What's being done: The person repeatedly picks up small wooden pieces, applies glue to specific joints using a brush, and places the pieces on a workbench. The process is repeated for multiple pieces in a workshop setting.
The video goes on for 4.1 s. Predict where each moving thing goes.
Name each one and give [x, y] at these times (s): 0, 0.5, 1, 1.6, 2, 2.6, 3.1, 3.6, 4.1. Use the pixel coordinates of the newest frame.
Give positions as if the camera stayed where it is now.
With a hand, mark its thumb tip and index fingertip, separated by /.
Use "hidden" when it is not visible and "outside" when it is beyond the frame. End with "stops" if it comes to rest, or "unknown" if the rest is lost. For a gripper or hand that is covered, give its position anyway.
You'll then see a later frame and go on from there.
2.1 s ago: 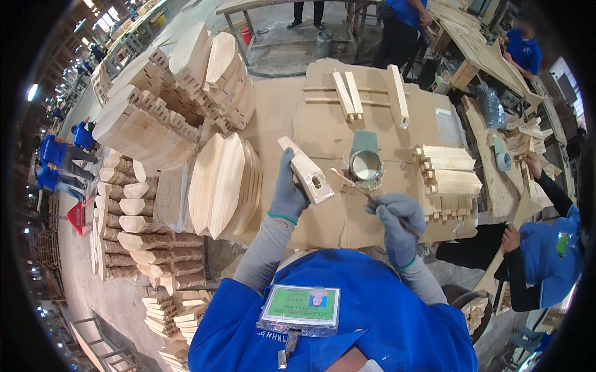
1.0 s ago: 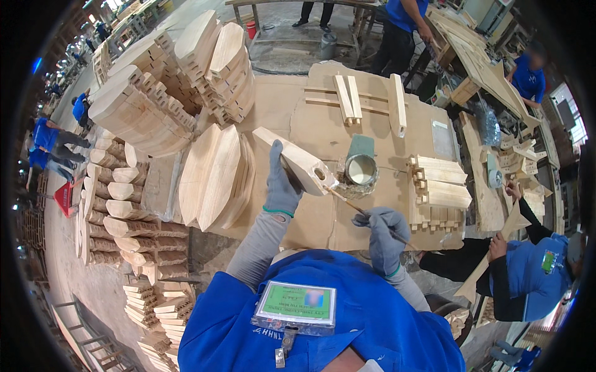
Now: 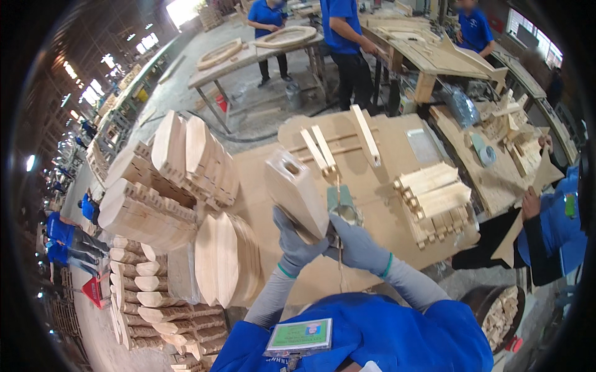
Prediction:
thin glue brush: [340, 237] [342, 168] [360, 119] [324, 131] [328, 133] [369, 153] hidden hidden hidden
curved wooden piece with mortise: [298, 197] [317, 154] [352, 132] stops
pair of wooden pieces with tenons: [319, 150] [319, 150] [319, 150] [316, 149] [331, 145] [341, 140] stops
left hand: [328, 235]/[277, 206] [281, 179]/[262, 169] [312, 250]/[287, 227] [312, 251]/[285, 228] [312, 251]/[285, 228] [308, 251]/[283, 225] [310, 201]/[289, 186] [448, 220]/[450, 185] [451, 212]/[446, 186]
right hand: [322, 251]/[324, 214] [321, 163]/[330, 158] [347, 130]/[354, 127] [313, 147]/[323, 130] [324, 144]/[326, 126] [352, 160]/[360, 148] [428, 236]/[435, 226] [437, 267]/[447, 256] [442, 269]/[453, 257]

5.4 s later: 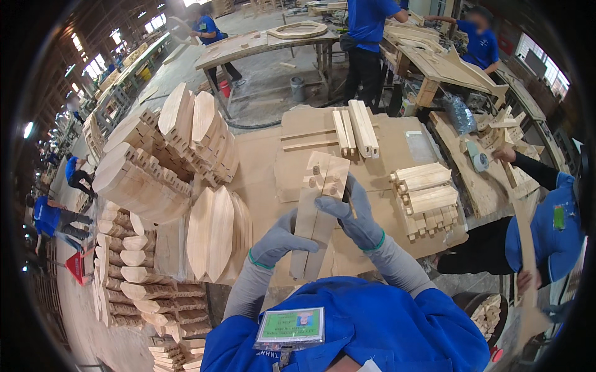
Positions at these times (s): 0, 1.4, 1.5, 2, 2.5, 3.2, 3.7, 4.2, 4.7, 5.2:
thin glue brush: [351, 203] [367, 198] [368, 199] [368, 217] [353, 223] [360, 222] [361, 211] [365, 218] [365, 215] [362, 223]
pair of wooden pieces with tenons: [317, 214] [284, 239] [287, 241] [292, 240] [302, 228] [300, 223] [309, 224] [305, 222] stops
left hand: [315, 246]/[321, 210] [284, 272]/[262, 244] [288, 274]/[266, 247] [292, 272]/[271, 245] [303, 264]/[280, 237] [304, 260]/[278, 232] [309, 263]/[283, 229] [307, 258]/[282, 229] [309, 258]/[283, 229] [306, 259]/[277, 229]
right hand: [318, 199]/[321, 173] [371, 198]/[369, 196] [366, 199]/[365, 197] [369, 210]/[366, 211] [353, 220]/[357, 222] [355, 227]/[362, 226] [357, 214]/[359, 215] [369, 216]/[370, 221] [366, 213]/[367, 215] [355, 234]/[363, 229]

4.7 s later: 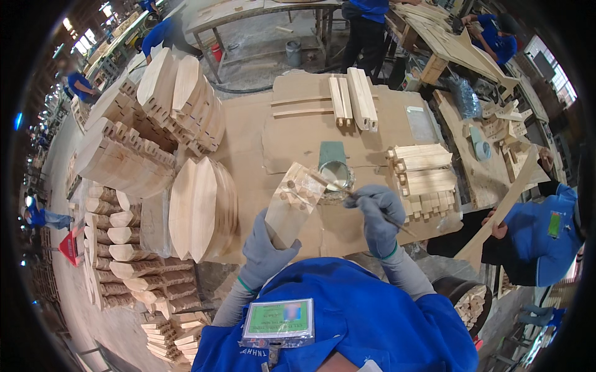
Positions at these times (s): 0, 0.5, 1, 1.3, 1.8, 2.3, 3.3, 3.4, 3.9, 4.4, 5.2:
thin glue brush: [363, 203] [359, 211] [368, 185] [361, 187] [364, 196] [351, 210] [358, 188] [363, 199] [372, 201] [357, 194] [333, 213]
pair of wooden pieces with tenons: [293, 205] [289, 205] [281, 206] [275, 209] [282, 211] [286, 209] [296, 210] [296, 209] [294, 206] [298, 208] [311, 148]
left hand: [297, 243]/[268, 210] [294, 243]/[262, 210] [287, 244]/[257, 213] [282, 246]/[253, 216] [285, 247]/[259, 217] [290, 246]/[265, 215] [294, 246]/[270, 211] [295, 246]/[270, 210] [295, 244]/[269, 207] [296, 244]/[273, 207] [274, 145]/[261, 118]
right hand: [364, 200]/[366, 203] [350, 222]/[359, 219] [364, 185]/[364, 183] [353, 186]/[353, 186] [363, 197]/[364, 196] [356, 206]/[356, 205] [356, 194]/[357, 195] [359, 197]/[361, 198] [368, 204]/[371, 205] [356, 194]/[358, 194] [323, 191]/[316, 156]

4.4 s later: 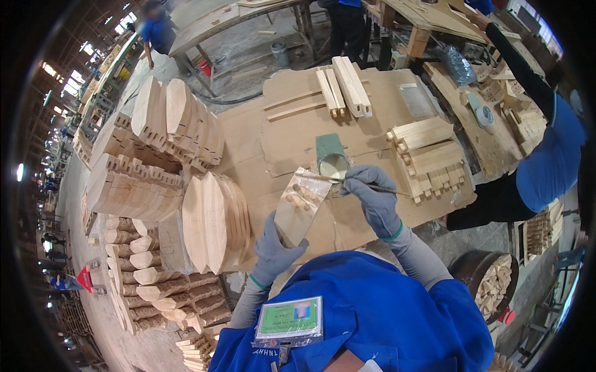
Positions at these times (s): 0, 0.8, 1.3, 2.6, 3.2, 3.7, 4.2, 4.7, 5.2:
thin glue brush: [354, 183] [331, 206] [325, 207] [364, 164] [361, 172] [361, 178] [366, 186] [370, 195] [371, 197]
pair of wooden pieces with tenons: [301, 206] [298, 146] [267, 160] [258, 210] [251, 199] [250, 202] [249, 203] [257, 208] [272, 250]
left hand: [305, 242]/[276, 210] [264, 149]/[246, 126] [264, 146]/[276, 122] [278, 212]/[270, 187] [276, 204]/[278, 178] [275, 208]/[279, 180] [271, 204]/[276, 180] [274, 220]/[277, 184] [287, 268]/[301, 234]
right hand: [353, 184]/[355, 183] [315, 187]/[306, 153] [306, 218]/[304, 163] [370, 161]/[365, 162] [369, 156]/[363, 163] [361, 178]/[363, 175] [367, 188]/[371, 186] [376, 196]/[381, 191] [368, 209]/[374, 198]

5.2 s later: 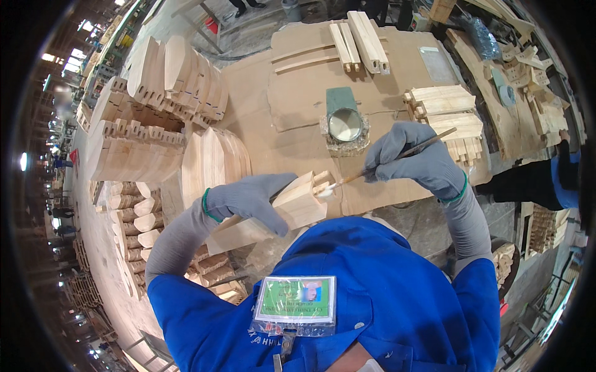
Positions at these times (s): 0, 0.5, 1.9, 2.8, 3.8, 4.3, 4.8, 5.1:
thin glue brush: [386, 161] [387, 144] [360, 158] [363, 199] [381, 162] [380, 160] [360, 192] [367, 189]
pair of wooden pieces with tenons: [270, 214] [299, 211] [297, 157] [296, 128] [284, 181] [290, 218] [302, 220] [302, 224]
left hand: [284, 236]/[304, 197] [266, 238]/[307, 210] [278, 194]/[295, 137] [303, 179]/[284, 118] [305, 202]/[285, 143] [296, 215]/[298, 160] [301, 209]/[305, 164] [304, 213]/[305, 165]
right hand: [382, 175]/[390, 163] [376, 157]/[380, 149] [353, 171]/[361, 163] [353, 216]/[367, 208] [388, 160]/[396, 160] [382, 154]/[391, 156] [354, 197]/[370, 197] [364, 198]/[378, 193]

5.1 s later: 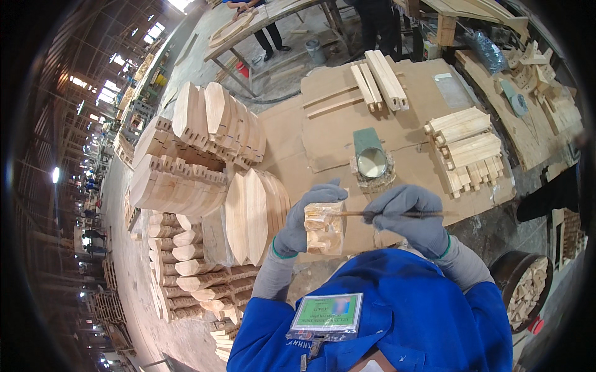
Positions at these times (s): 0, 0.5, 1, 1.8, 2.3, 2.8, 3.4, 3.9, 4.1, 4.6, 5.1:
thin glue brush: [384, 214] [403, 200] [381, 193] [384, 197] [445, 178] [458, 189] [451, 183] [420, 172] [352, 197] [285, 235] [295, 217]
pair of wooden pieces with tenons: [325, 228] [329, 192] [334, 187] [334, 185] [309, 141] [324, 94] [331, 99] stops
left hand: [335, 239]/[335, 199] [342, 225]/[331, 173] [346, 216]/[329, 168] [343, 212]/[330, 167] [323, 163]/[305, 123] [341, 108]/[346, 101] [330, 109]/[340, 98] [302, 216]/[282, 195] [280, 243]/[249, 242] [258, 259]/[249, 260] [246, 215]/[272, 201]
right hand: [381, 221]/[392, 216] [403, 206]/[414, 200] [384, 197]/[391, 193] [387, 205]/[395, 200] [450, 184]/[448, 178] [461, 193]/[456, 185] [457, 189]/[453, 183] [420, 177]/[422, 154] [352, 204]/[352, 176] [269, 246]/[287, 216] [273, 225]/[298, 197]

